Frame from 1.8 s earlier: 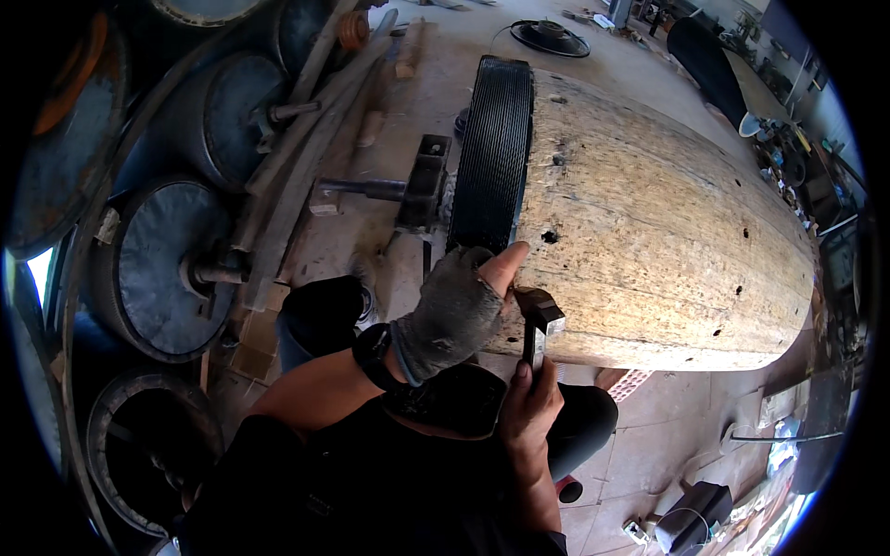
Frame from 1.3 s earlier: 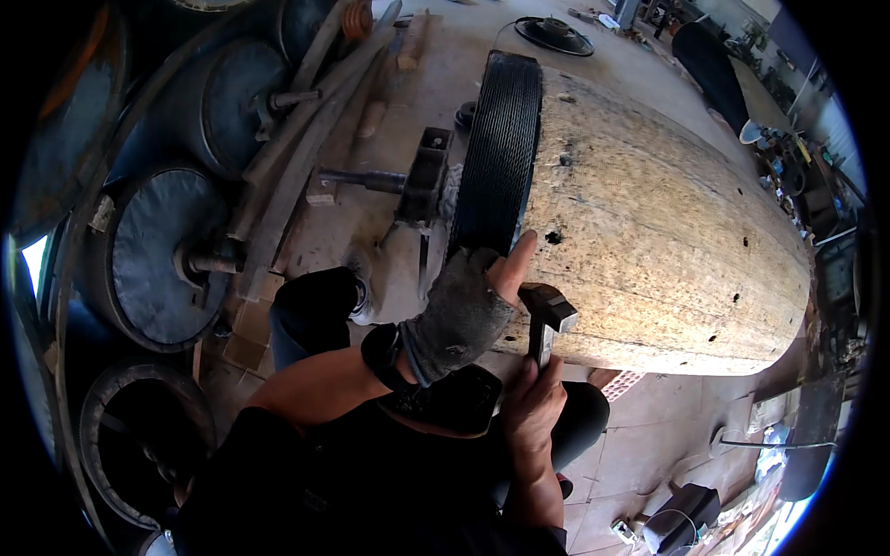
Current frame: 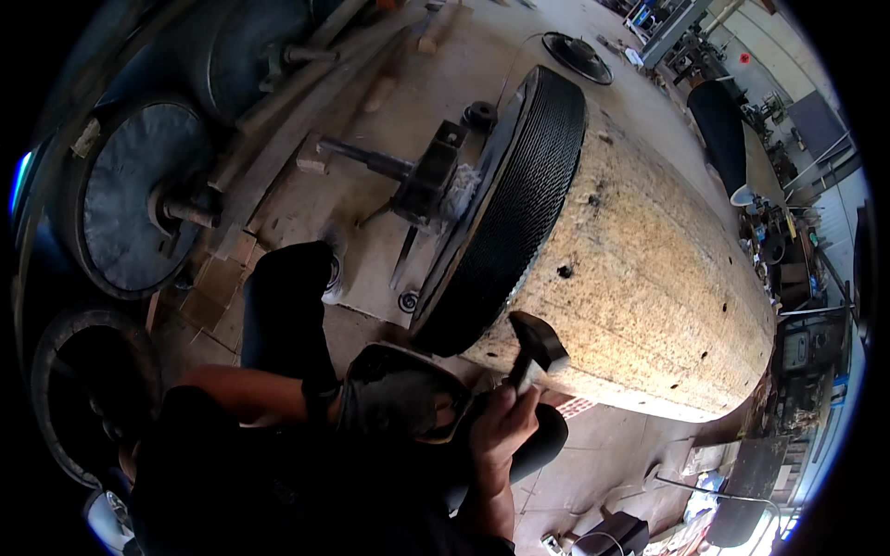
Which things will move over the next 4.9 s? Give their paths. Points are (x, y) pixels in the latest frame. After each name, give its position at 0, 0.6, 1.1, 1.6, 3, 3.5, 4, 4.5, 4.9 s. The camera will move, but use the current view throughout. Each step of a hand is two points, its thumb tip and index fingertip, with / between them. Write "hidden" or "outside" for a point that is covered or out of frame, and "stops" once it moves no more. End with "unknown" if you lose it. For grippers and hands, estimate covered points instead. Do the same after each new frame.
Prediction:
steel hammer: (533, 353) (533, 348) (559, 397) (516, 368) (533, 413) (520, 368) (550, 458) (511, 366) (518, 376)
large wooden barrel form with black band: (626, 271) (632, 270) (635, 265) (625, 299) (616, 303) (616, 303) (616, 303) (616, 303) (621, 296)
left hand: (436, 434)/(444, 416) (550, 229)/(548, 225) (552, 220)/(556, 204) (513, 277)/(545, 254) (464, 383)/(487, 357) (434, 442)/(425, 417) (429, 435)/(422, 419) (431, 414)/(424, 395) (520, 279)/(532, 268)
right hand: (512, 390)/(517, 379) (509, 383)/(510, 388) (513, 381)/(518, 381) (489, 387)/(501, 386) (502, 414)/(505, 408) (495, 396)/(496, 398) (504, 421)/(497, 415) (489, 407)/(493, 407) (492, 408)/(497, 404)

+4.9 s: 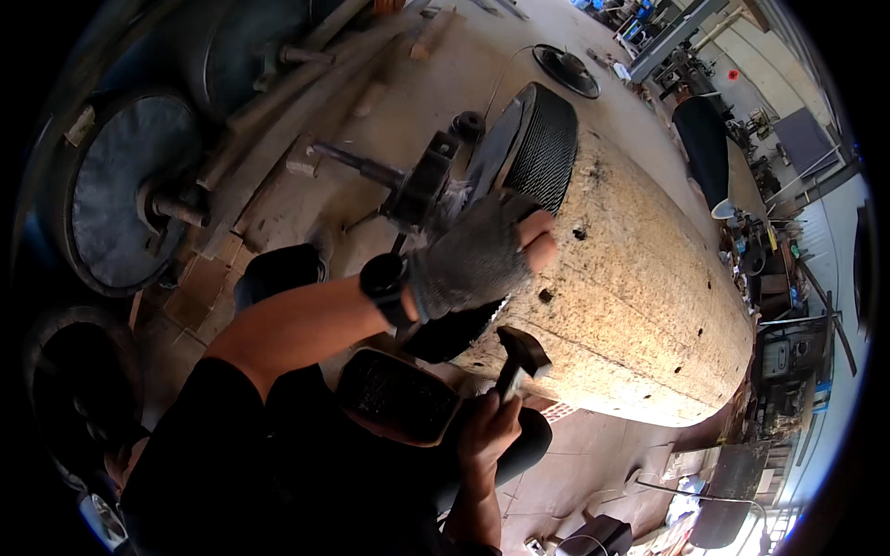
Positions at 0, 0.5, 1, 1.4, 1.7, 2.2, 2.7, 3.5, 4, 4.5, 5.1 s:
steel hammer: (519, 361) (542, 421) (523, 370) (493, 375) (493, 376) (488, 374) (513, 440) (504, 369) (529, 418) (510, 380) (522, 424)
large wooden barrel form with black band: (619, 281) (616, 276) (608, 296) (595, 318) (595, 318) (595, 318) (595, 318) (595, 318) (595, 318) (600, 312) (603, 304)
left hand: (530, 253)/(544, 240) (540, 235)/(557, 220) (535, 216)/(546, 206) (469, 346)/(504, 325) (458, 353)/(496, 331) (473, 349)/(505, 316) (436, 401)/(460, 383) (406, 431)/(400, 420) (411, 433)/(408, 421) (507, 311)/(524, 300) (524, 274)/(533, 262)
right hand: (493, 394)/(496, 391) (498, 394)/(500, 393) (490, 397)/(499, 387) (468, 399)/(483, 398) (468, 404)/(483, 401) (468, 411)/(481, 404) (483, 418)/(480, 420) (485, 405)/(492, 403) (491, 426)/(492, 426) (482, 408)/(487, 409) (480, 409)/(486, 410)

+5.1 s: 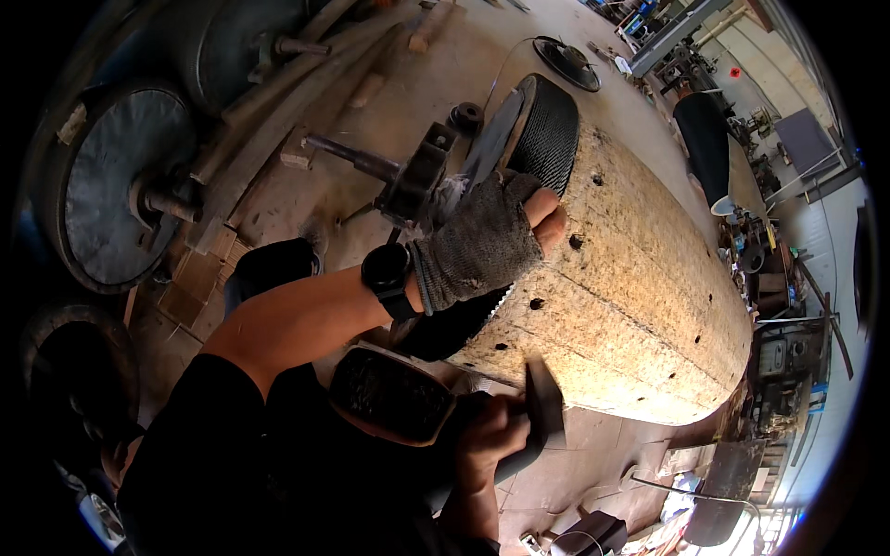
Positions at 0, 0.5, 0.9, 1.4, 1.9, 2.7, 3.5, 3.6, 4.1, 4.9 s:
steel hammer: (537, 403) (545, 404) (544, 451) (501, 366) (489, 364) (497, 376) (508, 376) (552, 430) (498, 362) (503, 385)
large wooden barrel form with black band: (619, 275) (618, 275) (613, 288) (603, 303) (603, 303) (603, 303) (603, 303) (603, 303) (603, 303) (607, 295)
left hand: (543, 231)/(553, 217) (546, 233)/(557, 219) (546, 209)/(546, 206) (457, 344)/(493, 318) (455, 339)/(506, 317) (472, 343)/(510, 304) (397, 417)/(402, 405) (401, 422)/(398, 410) (408, 433)/(401, 421) (512, 283)/(525, 275)
right hand: (491, 387)/(497, 388) (500, 396)/(504, 397) (501, 401)/(503, 394) (477, 393)/(483, 397) (467, 396)/(474, 400) (472, 405)/(483, 400) (489, 413)/(478, 415) (509, 437)/(490, 430) (477, 411)/(472, 408) (478, 413)/(474, 417)

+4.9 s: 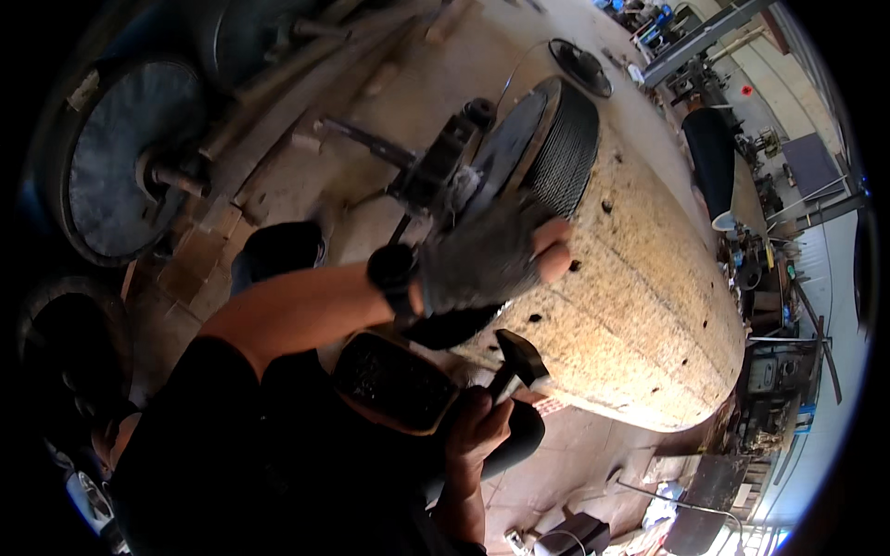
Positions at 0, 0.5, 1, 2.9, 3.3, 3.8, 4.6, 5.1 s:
steel hammer: (516, 367) (547, 452) (519, 364) (493, 389) (501, 400) (498, 378) (487, 380) (511, 437)
large wooden barrel form with black band: (619, 284) (616, 282) (620, 281) (598, 318) stops
left hand: (538, 260)/(554, 251) (566, 236)/(574, 227) (564, 235)/(569, 223) (462, 370)/(497, 350) (394, 422)/(397, 406) (405, 428)/(397, 412) (395, 433)/(403, 422) (438, 390)/(444, 384)
right hand: (490, 394)/(484, 399) (493, 404)/(497, 402) (490, 389)/(491, 389) (471, 418)/(475, 414) (473, 418)/(472, 413) (472, 415)/(472, 408) (470, 410)/(469, 412) (472, 426)/(476, 426)

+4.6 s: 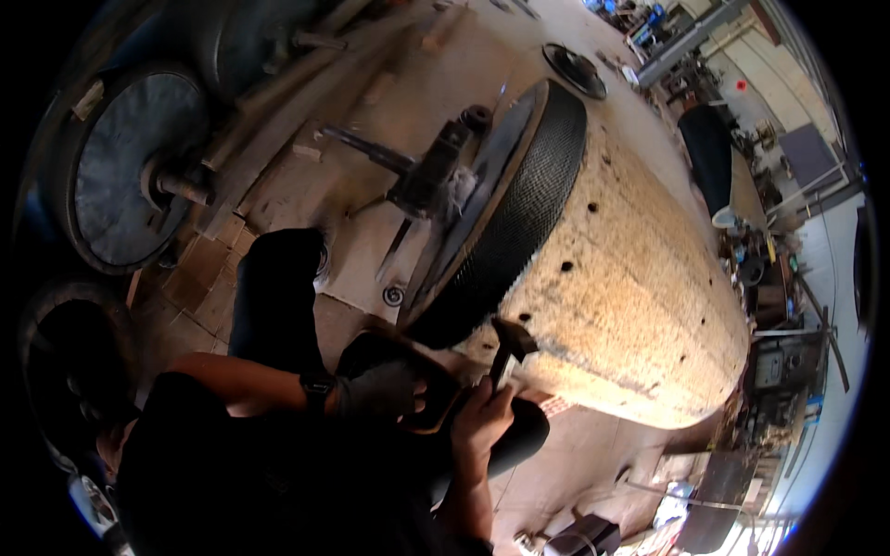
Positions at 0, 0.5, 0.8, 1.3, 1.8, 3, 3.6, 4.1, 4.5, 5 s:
steel hammer: (509, 347) (538, 406) (530, 389) (529, 358) (494, 365) (494, 378) (518, 415) (498, 360) (497, 378) (526, 443)
large wooden barrel form with black band: (615, 281) (615, 281) (619, 276) (614, 275) (600, 306) stops
left hand: (411, 412)/(420, 400) (461, 347)/(468, 337) (540, 246)/(563, 229) (552, 213)/(542, 218) (468, 328)/(494, 326) (475, 343)/(508, 314) (441, 382)/(470, 363) (408, 422)/(406, 415) (409, 427)/(405, 420) (495, 315)/(510, 306)
right hand: (492, 380)/(491, 384) (496, 396)/(500, 397) (494, 389)/(500, 378) (494, 387)/(494, 388) (468, 390)/(478, 391) (470, 404)/(481, 402) (482, 419)/(488, 408) (476, 399)/(483, 401) (482, 407)/(483, 407) (479, 422)/(485, 415)

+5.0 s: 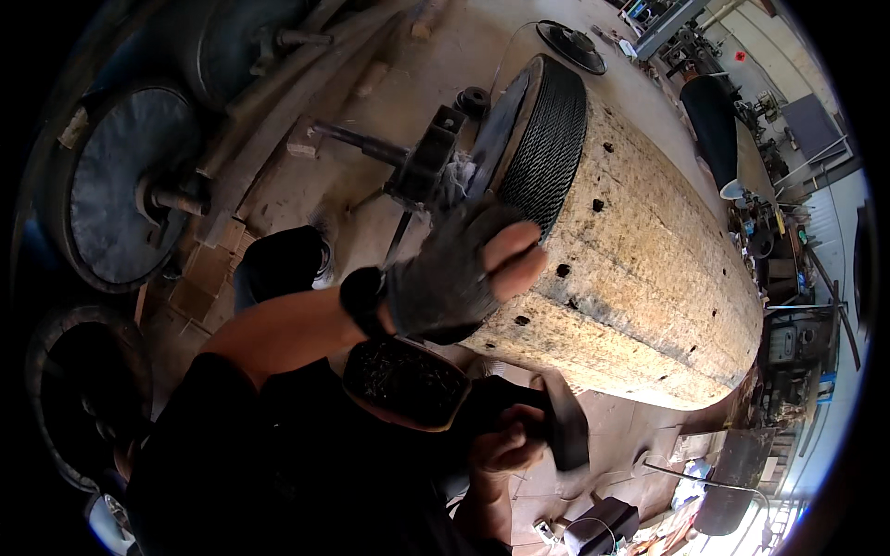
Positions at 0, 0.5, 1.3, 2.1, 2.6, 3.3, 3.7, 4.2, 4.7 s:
steel hammer: (558, 421) (519, 352) (547, 398) (492, 371) (498, 368) (531, 432) (528, 400) (512, 379) (540, 465)
large wooden barrel form with black band: (623, 260) (627, 259) (622, 271) (605, 306) stops
left hand: (520, 271)/(537, 257) (551, 229)/(563, 217) (559, 208)/(562, 199) (460, 347)/(501, 323) (477, 352)/(512, 313) (423, 439)/(418, 410) (428, 434)/(419, 421) (430, 436)/(430, 421) (428, 422)/(427, 408)
right hand: (505, 401)/(511, 393) (501, 388)/(499, 386) (501, 399)/(502, 393) (468, 396)/(481, 396) (474, 401)/(488, 396) (491, 417)/(488, 409) (487, 400)/(486, 394) (490, 408)/(484, 405) (488, 429)/(489, 423)

